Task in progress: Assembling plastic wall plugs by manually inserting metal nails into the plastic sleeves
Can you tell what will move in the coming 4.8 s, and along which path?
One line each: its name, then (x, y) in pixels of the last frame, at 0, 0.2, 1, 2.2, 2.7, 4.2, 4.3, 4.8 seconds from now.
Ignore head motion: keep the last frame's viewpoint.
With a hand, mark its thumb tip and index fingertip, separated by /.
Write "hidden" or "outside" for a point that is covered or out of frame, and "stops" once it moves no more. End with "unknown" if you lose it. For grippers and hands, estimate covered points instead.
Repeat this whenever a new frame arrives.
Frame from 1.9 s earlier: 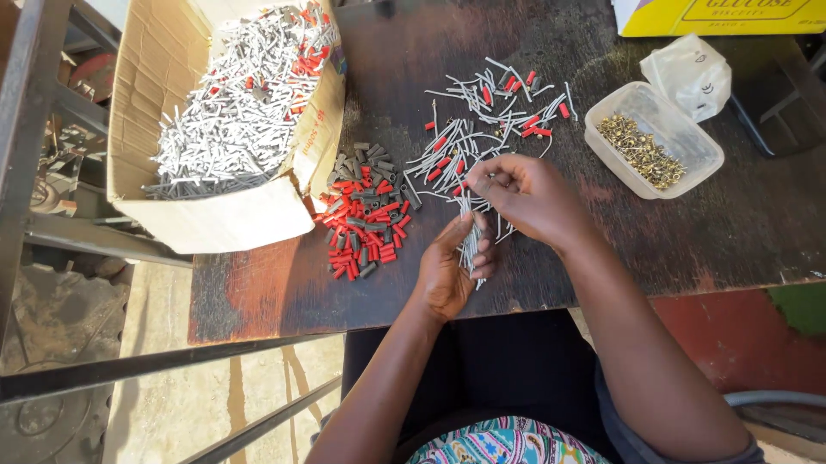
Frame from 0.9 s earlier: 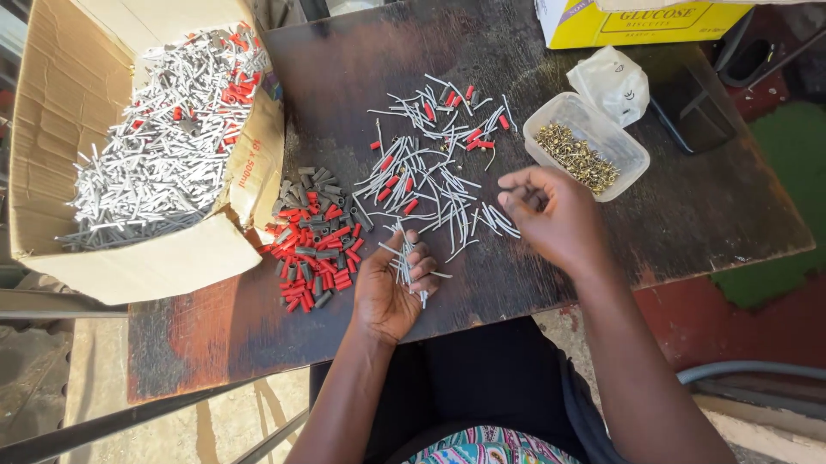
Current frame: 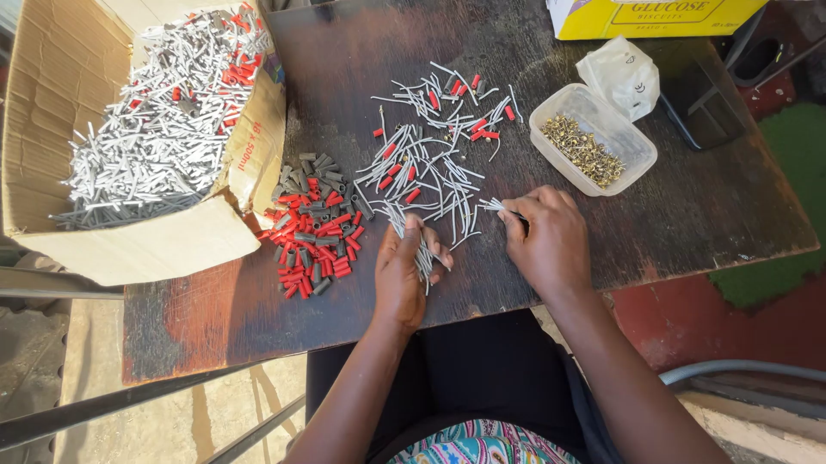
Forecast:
large bundle of grey wire pieces: (418, 250) (414, 249) (420, 237) (427, 239) (426, 239) (427, 285) (426, 286) (412, 269)
small bunch of grey wire pieces: (497, 208) (495, 197) (436, 203) hidden hidden hidden hidden hidden
left hand: (408, 217)/(419, 224) (394, 207)/(404, 204) (409, 211)/(428, 194) (419, 219)/(432, 205) (410, 211)/(437, 199) (441, 273)/(448, 287) (442, 272)/(448, 286) (423, 253)/(429, 264)
right hand: (502, 213)/(507, 208) (502, 207)/(512, 203) (446, 202)/(446, 206) (427, 203)/(429, 195) (462, 186)/(466, 181) (468, 216)/(466, 212) (465, 217)/(464, 214) (575, 130)/(576, 122)

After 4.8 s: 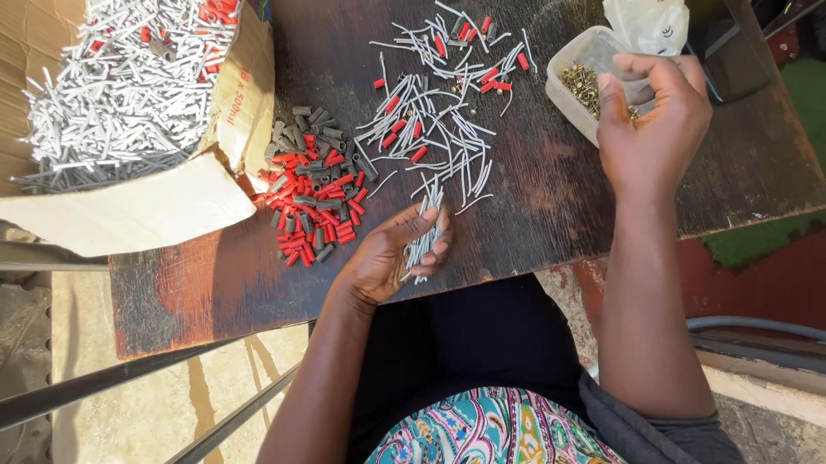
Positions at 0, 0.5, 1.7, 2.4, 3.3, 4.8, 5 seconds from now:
large bundle of grey wire pieces: (425, 235) (420, 233) (406, 226) (400, 220) (402, 212) (374, 240) (352, 257)
small bunch of grey wire pieces: (465, 165) (456, 164) (465, 179) (464, 185) (454, 156) hidden hidden
left hand: (437, 218)/(443, 230) (428, 208)/(442, 219) (397, 194)/(414, 193) (394, 194)/(410, 188) (369, 180)/(415, 165) (361, 193)/(373, 206) (341, 207)/(350, 224)
right hand: (606, 79)/(609, 70) (488, 181)/(456, 160) (459, 184)/(469, 166) (463, 190)/(464, 166) (457, 160)/(462, 161) (443, 242)/(435, 226) (420, 230)/(422, 227)

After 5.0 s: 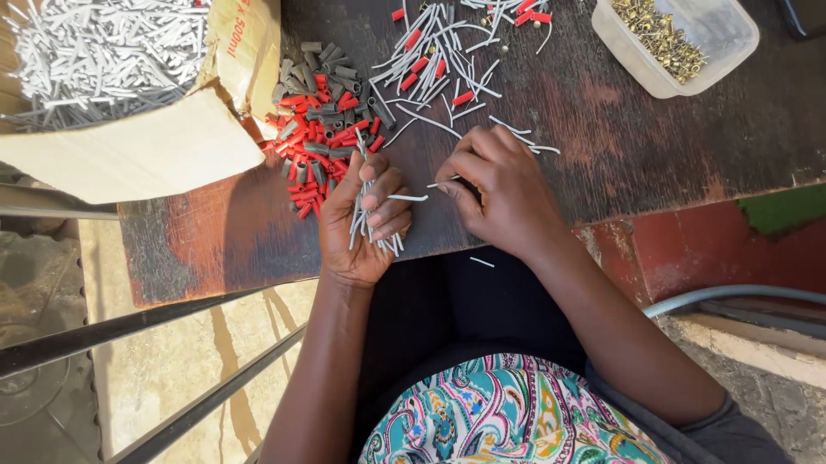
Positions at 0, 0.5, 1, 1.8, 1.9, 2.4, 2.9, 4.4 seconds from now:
large bundle of grey wire pieces: (369, 210) (410, 202) (394, 203) (391, 209) (401, 204) (412, 198) (400, 210) (405, 204)
few grey wire pieces: (521, 135) (521, 135) (521, 135) (521, 142) (516, 140) (480, 140) hidden hidden
left hand: (357, 155)/(367, 174) (387, 163)/(407, 167) (385, 158)/(400, 165) (382, 169)/(397, 166) (390, 171)/(406, 163) (400, 167)/(424, 144) (387, 172)/(402, 165) (389, 173)/(405, 164)
right hand: (443, 183)/(446, 180) (440, 163)/(434, 155) (494, 270)/(496, 263) (513, 149)/(521, 135) (516, 148)/(524, 138) (489, 145)/(492, 145) (478, 142)/(478, 122) (473, 157)/(466, 143)

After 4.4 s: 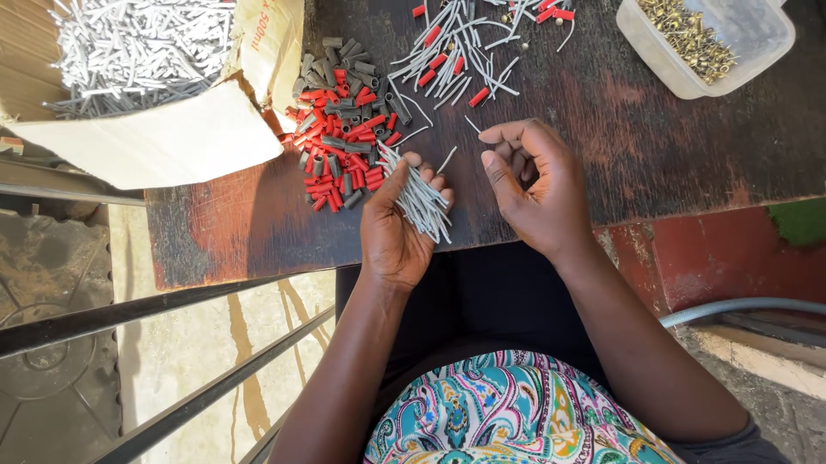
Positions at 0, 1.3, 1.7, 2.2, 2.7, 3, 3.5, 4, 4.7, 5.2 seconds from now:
large bundle of grey wire pieces: (418, 198) (397, 212) (402, 212) (439, 222) (430, 221) (432, 218) (443, 210) (426, 202) (419, 193) (413, 199)
pair of bent grey wire pieces: hidden (433, 132) (498, 188) (500, 189) (501, 190) (481, 182) hidden hidden hidden hidden
single grey wire piece: (447, 160) (447, 160) (447, 160) (488, 199) hidden hidden hidden hidden hidden hidden
red plastic sleeve: (479, 97) (479, 97) (479, 97) (479, 97) (479, 97) (479, 97) (479, 97) (479, 97) (479, 97) (440, 59)
left hand: (403, 167)/(420, 158) (391, 182)/(402, 179) (398, 181)/(408, 179) (442, 195)/(452, 191) (439, 194)/(453, 181) (440, 195)/(453, 179) (431, 177)/(446, 166) (414, 166)/(432, 174) (406, 161)/(425, 164) (421, 173)/(430, 177)
right hand: (487, 152)/(480, 138) (452, 141)/(458, 143) (513, 189)/(511, 176) (497, 164)/(492, 167) (510, 190)/(506, 173) (495, 187)/(506, 186) (461, 172)/(459, 174) (470, 126)/(473, 117) (474, 91)/(466, 76) (452, 66)/(453, 64)

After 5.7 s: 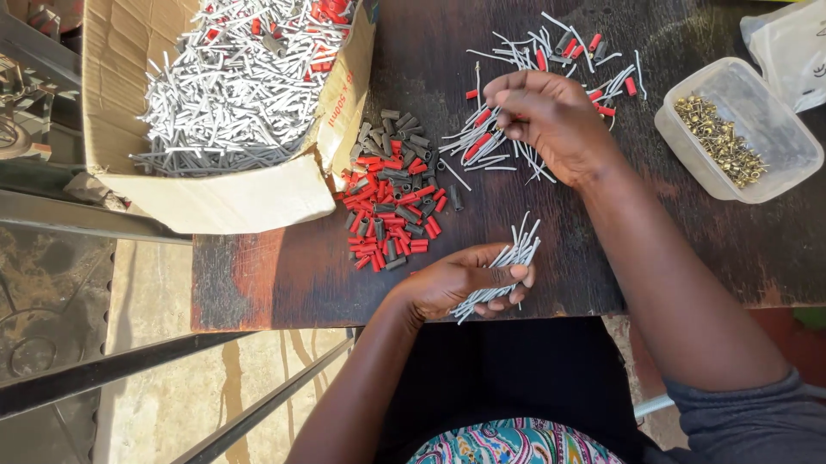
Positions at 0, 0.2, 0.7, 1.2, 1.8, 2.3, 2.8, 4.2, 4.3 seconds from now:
red plastic sleeve: (471, 152) (471, 152) (456, 160) (366, 182) hidden hidden hidden hidden hidden
red plastic sleeve: (471, 94) (471, 94) (471, 94) (471, 94) (471, 94) (471, 94) (471, 94) (471, 94) (425, 83)
left hand: (524, 275)/(527, 284) (523, 276)/(524, 284) (524, 270)/(524, 280) (516, 275)/(510, 280) (522, 274)/(517, 284) (520, 274)/(515, 285) (519, 271)/(519, 282) stops
right hand: (497, 106)/(490, 99) (476, 153)/(471, 142) (460, 153)/(459, 149) (371, 174)/(380, 167) (480, 142)/(481, 135) (495, 109)/(495, 112) (473, 114)/(467, 101) (452, 77)/(446, 77) (433, 71)/(427, 76)

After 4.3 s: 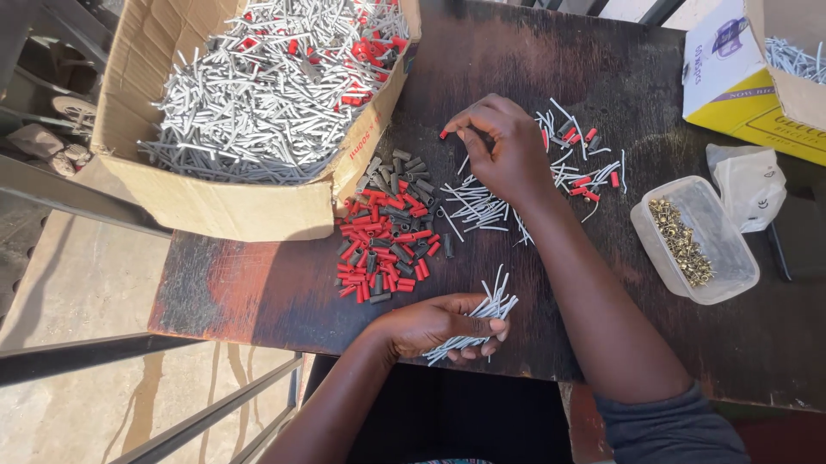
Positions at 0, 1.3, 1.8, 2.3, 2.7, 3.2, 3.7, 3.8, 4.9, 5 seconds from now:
large bundle of grey wire pieces: (480, 318) (471, 314) (503, 191) (514, 179) (498, 173) (462, 141) (470, 145) (481, 156) (503, 171) (505, 171)
left hand: (504, 329)/(503, 337) (493, 314)/(494, 320) (522, 172)/(528, 179) (533, 152)/(539, 157) (512, 142)/(518, 151) (475, 114)/(481, 125) (485, 122)/(492, 132) (495, 129)/(501, 138) (519, 140)/(528, 155) (522, 140)/(529, 155)
right hand: (459, 130)/(453, 132) (507, 149)/(504, 149) (565, 134)/(558, 126) (545, 149)/(552, 148) (577, 164)/(576, 156) (572, 164)/(569, 153) (550, 167)/(552, 162) (553, 160)/(556, 156) (536, 164)/(541, 154) (532, 163)/(536, 159)

